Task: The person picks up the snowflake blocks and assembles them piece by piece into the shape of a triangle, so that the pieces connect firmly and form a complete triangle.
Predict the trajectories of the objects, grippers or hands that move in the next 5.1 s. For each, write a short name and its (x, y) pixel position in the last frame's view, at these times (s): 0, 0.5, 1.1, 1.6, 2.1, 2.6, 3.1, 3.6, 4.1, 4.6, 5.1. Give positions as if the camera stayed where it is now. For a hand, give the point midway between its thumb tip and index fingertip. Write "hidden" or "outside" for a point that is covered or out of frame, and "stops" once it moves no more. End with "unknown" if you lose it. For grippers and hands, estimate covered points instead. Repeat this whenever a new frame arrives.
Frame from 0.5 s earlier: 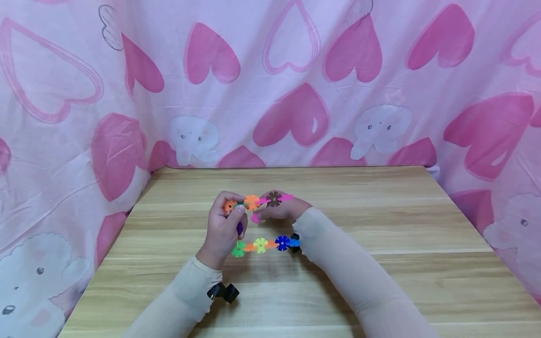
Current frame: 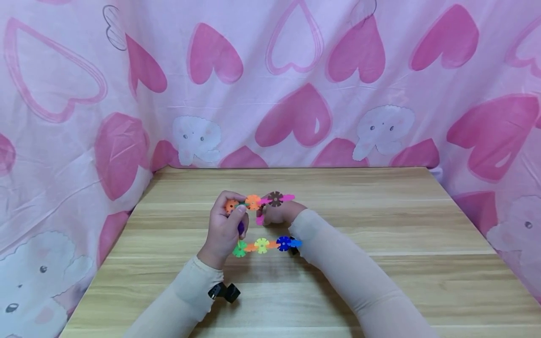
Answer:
multicolored snowflake block chain: (253, 202) (254, 203) (255, 204) (256, 205) (261, 209) (255, 204) (242, 195) (262, 201) (268, 207) (275, 213) (270, 207)
pink snowflake block: (260, 221) (268, 218) (308, 196) (306, 201) (305, 203) (300, 194) (282, 174) (305, 183) (310, 183) (313, 186) (295, 173)
left hand: (245, 202) (246, 203) (247, 205) (249, 207) (252, 211) (247, 205) (232, 199) (252, 203) (261, 211) (272, 216) (268, 209)
right hand: (261, 223) (267, 222) (309, 194) (306, 200) (305, 202) (303, 195) (290, 217) (302, 193) (306, 188) (311, 190) (305, 190)

